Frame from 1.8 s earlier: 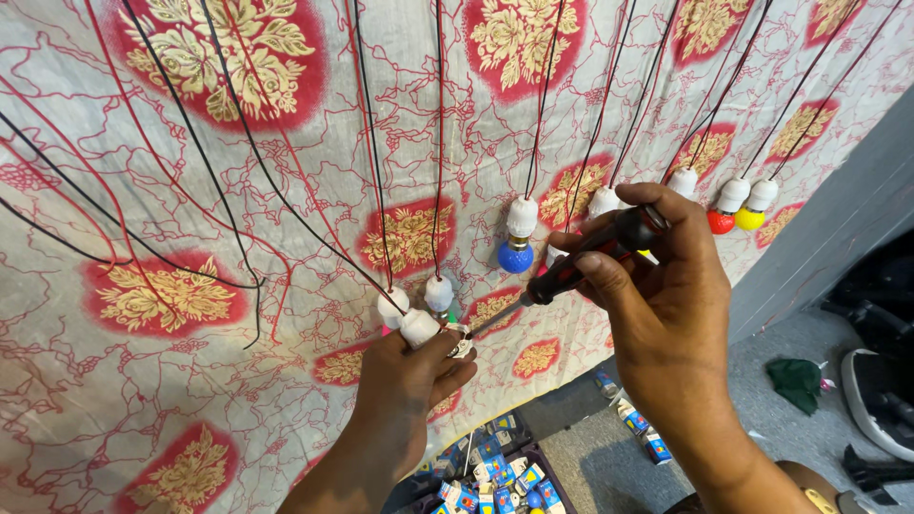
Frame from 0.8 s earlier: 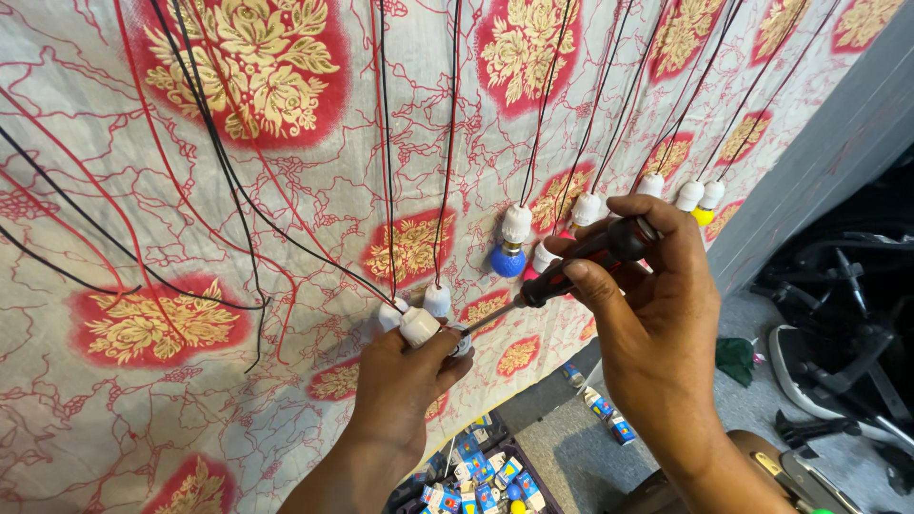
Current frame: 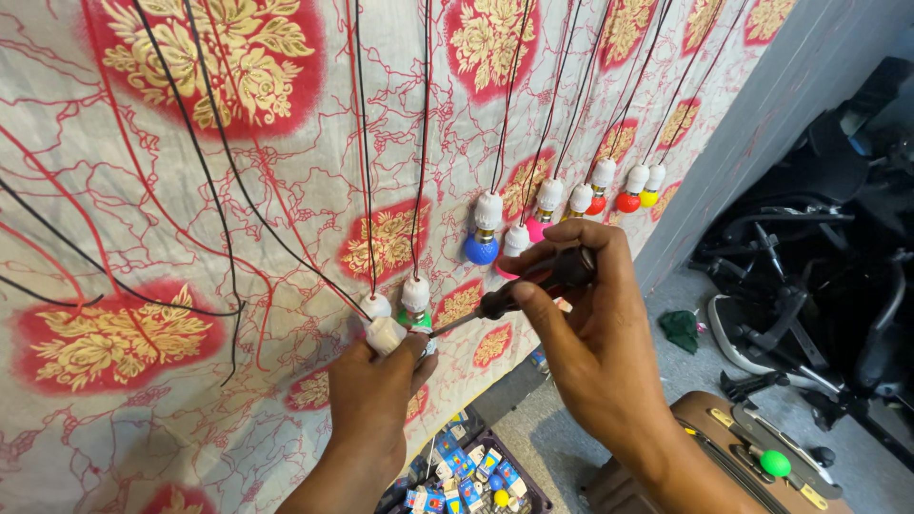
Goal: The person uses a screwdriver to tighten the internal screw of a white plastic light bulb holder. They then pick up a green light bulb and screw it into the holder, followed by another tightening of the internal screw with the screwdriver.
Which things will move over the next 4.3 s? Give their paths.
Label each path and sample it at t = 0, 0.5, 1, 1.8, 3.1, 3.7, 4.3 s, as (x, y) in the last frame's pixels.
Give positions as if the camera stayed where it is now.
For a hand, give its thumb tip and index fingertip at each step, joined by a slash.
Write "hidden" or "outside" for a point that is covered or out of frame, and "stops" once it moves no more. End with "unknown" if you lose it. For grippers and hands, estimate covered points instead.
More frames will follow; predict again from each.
black and red screwdriver: (523, 290) (525, 288) (532, 287) (544, 283) (540, 295) (536, 297) (550, 298)
white plastic bulb holder: (393, 338) (389, 326) (394, 325) (400, 316) (396, 327) (392, 330) (405, 337)
left hand: (419, 337)/(417, 335) (415, 324)/(414, 318) (421, 323)/(421, 316) (427, 314)/(423, 300) (424, 325)/(419, 319) (422, 327)/(417, 321) (436, 338)/(432, 335)
right hand: (519, 289)/(549, 237) (528, 298)/(550, 248) (529, 295)/(566, 224) (556, 280)/(587, 242) (548, 299)/(576, 224) (549, 293)/(567, 242) (560, 297)/(588, 237)

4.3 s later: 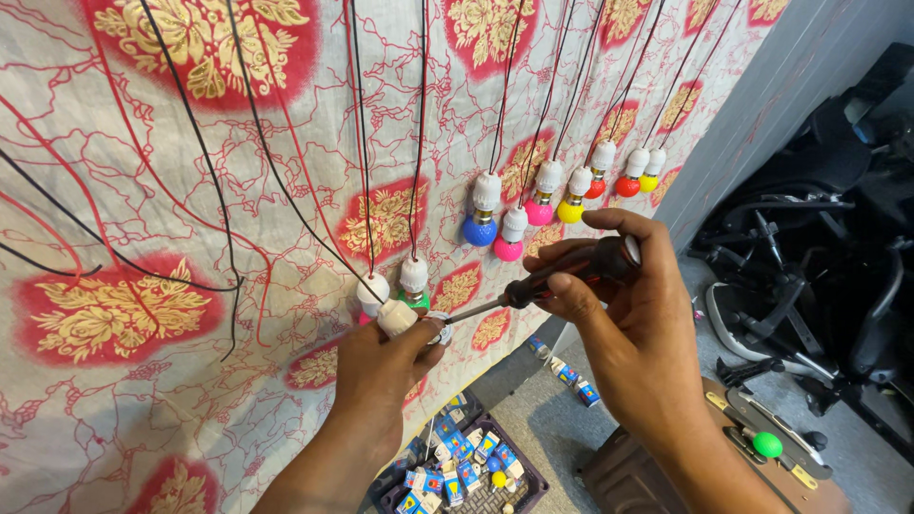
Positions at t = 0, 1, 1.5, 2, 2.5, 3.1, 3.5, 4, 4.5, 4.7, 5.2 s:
black and red screwdriver: (548, 280) (552, 275) (563, 272) (573, 265) (581, 254) (591, 247) (603, 246) (616, 245) stops
white plastic bulb holder: (404, 321) (408, 313) (414, 308) (422, 303) (427, 296) (427, 287) (435, 288) (450, 280) (456, 274) stops
left hand: (436, 323)/(431, 320) (433, 316)/(432, 313) (435, 316)/(441, 313) (450, 306)/(447, 309) (454, 300)/(455, 302) (455, 289)/(452, 289) (458, 285)/(457, 290) (467, 285)/(476, 288) (474, 280)/(484, 286) (481, 288)/(483, 284) (476, 282)/(487, 295)
right hand: (559, 279)/(588, 219) (568, 272)/(597, 215) (579, 263)/(614, 201) (582, 267)/(621, 185) (599, 248)/(614, 180) (622, 240)/(631, 171) (636, 232)/(639, 191) (649, 232)/(651, 193) (647, 236)/(648, 194) (646, 234)/(653, 179) (649, 235)/(659, 183)

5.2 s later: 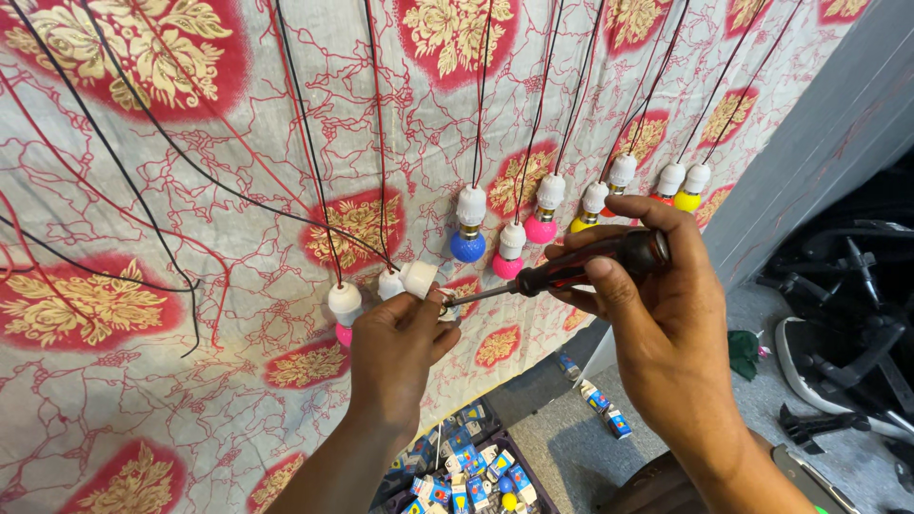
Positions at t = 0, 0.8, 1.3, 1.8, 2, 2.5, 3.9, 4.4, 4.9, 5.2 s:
white plastic bulb holder: (423, 284) (419, 287) (431, 298) (439, 295) (440, 293) (431, 297) (421, 300) stops
left hand: (436, 295)/(450, 310) (438, 300)/(444, 302) (437, 305)/(456, 314) (446, 306)/(464, 311) (450, 310)/(462, 315) (452, 310)/(456, 309) (439, 309)/(440, 304) stops
right hand: (598, 262)/(613, 203) (597, 262)/(610, 209) (607, 260)/(620, 208) (611, 261)/(623, 210) (609, 263)/(631, 202) (611, 268)/(619, 207) (593, 264)/(612, 187) (589, 268)/(599, 189) (582, 276)/(591, 207) (578, 267)/(592, 212)

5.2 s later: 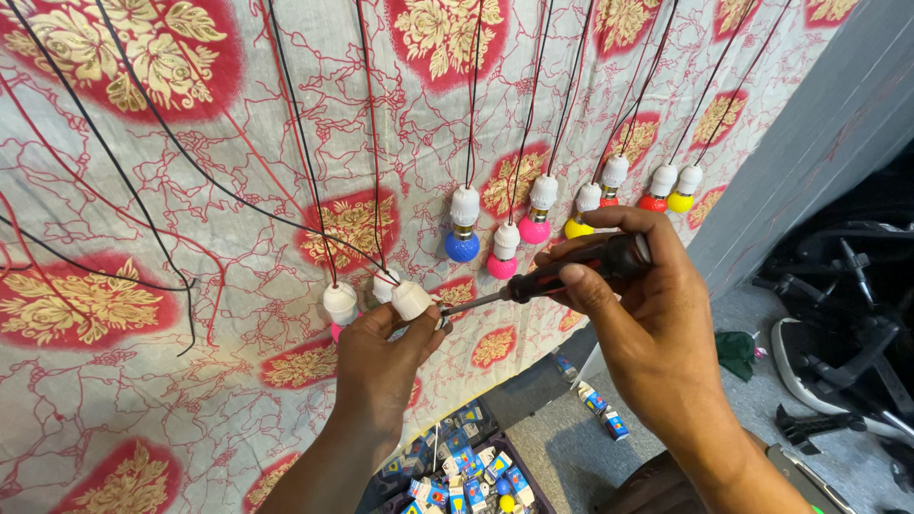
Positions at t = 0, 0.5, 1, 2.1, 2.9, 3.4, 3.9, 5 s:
black and red screwdriver: (554, 277) (558, 272) (560, 272) (565, 266) (534, 263) (503, 253) (503, 254) (481, 273)
white plastic bulb holder: (416, 303) (417, 301) (417, 303) (419, 302) (402, 305) (387, 295) (375, 296) (369, 307)
left hand: (432, 310)/(437, 308) (434, 309)/(438, 307) (433, 308)/(438, 306) (434, 307)/(442, 305) (419, 310)/(426, 309) (400, 303)/(410, 305) (388, 302)/(400, 305) (383, 315)/(396, 311)
right hand: (571, 267)/(585, 212) (569, 266)/(595, 204) (571, 268)/(601, 213) (593, 263)/(609, 187) (555, 260)/(574, 193) (512, 244)/(552, 166) (519, 244)/(561, 180) (505, 260)/(533, 183)

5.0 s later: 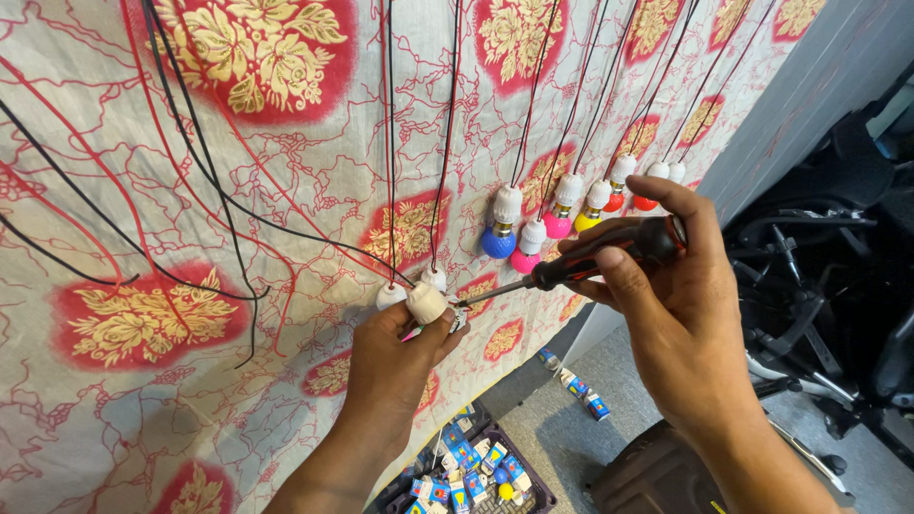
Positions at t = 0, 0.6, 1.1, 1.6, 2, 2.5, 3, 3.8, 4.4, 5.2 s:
black and red screwdriver: (580, 266) (565, 266) (564, 264) (559, 351) (536, 358) (532, 372) (531, 370) (554, 374) (554, 381) (556, 361)
white plastic bulb holder: (431, 306) (424, 305) (422, 303) (422, 299) (430, 309) (437, 318) (438, 314) (465, 316) (487, 322) (488, 330)
left hand: (449, 313)/(455, 308) (442, 311)/(448, 309) (442, 307)/(447, 305) (443, 302)/(452, 300) (454, 315)/(460, 321) (462, 324)/(467, 328) (462, 317)/(461, 317) (478, 329)/(488, 330) (477, 320)/(484, 316) (475, 327)/(482, 325)
right hand: (606, 252)/(630, 182) (593, 255)/(607, 189) (589, 255)/(613, 197) (509, 310)/(508, 292) (479, 319)/(481, 318) (483, 318)/(481, 322) (475, 340)/(473, 306) (500, 335)/(499, 316) (500, 336)/(498, 323) (496, 350)/(506, 321)

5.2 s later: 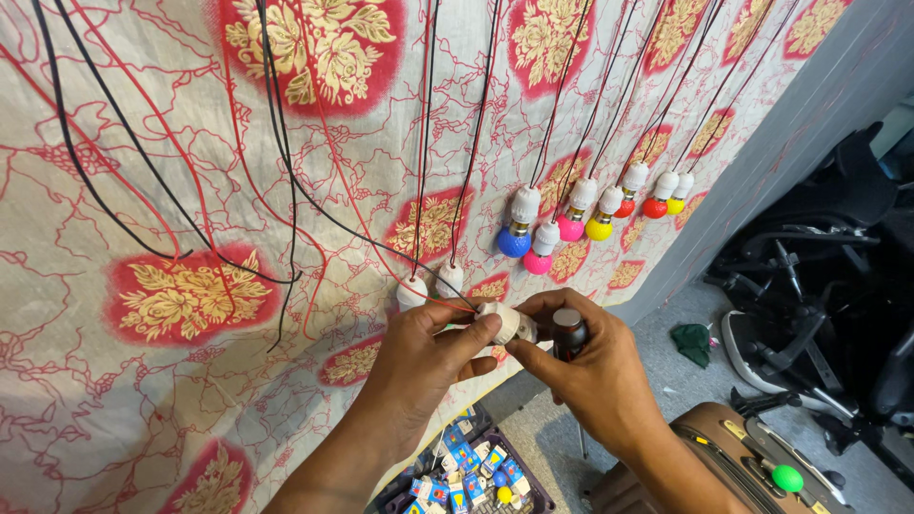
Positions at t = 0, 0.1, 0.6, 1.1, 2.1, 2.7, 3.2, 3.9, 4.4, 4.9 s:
black and red screwdriver: (570, 357) (570, 358) (573, 379) (575, 390) (575, 389) (578, 387) (587, 372) (606, 356) (616, 346) (630, 349)
white plastic bulb holder: (504, 324) (504, 328) (505, 332) (503, 332) (507, 332) (511, 327) (525, 321) (546, 307) (559, 301) (565, 302)
left hand: (494, 320)/(499, 319) (493, 325)/(501, 327) (488, 326)/(502, 327) (488, 322)/(500, 331) (494, 328)/(506, 336) (501, 319)/(505, 322) (512, 319)/(521, 320) (536, 302)/(540, 306) (550, 298)/(552, 299) (557, 295)/(557, 300)
right hand: (512, 344)/(522, 317) (511, 350)/(522, 325) (513, 357)/(512, 324) (514, 346)/(509, 313) (523, 346)/(515, 322) (527, 335)/(518, 317) (537, 334)/(534, 314) (562, 320)/(548, 300) (567, 307)/(554, 292) (577, 316)/(558, 298)

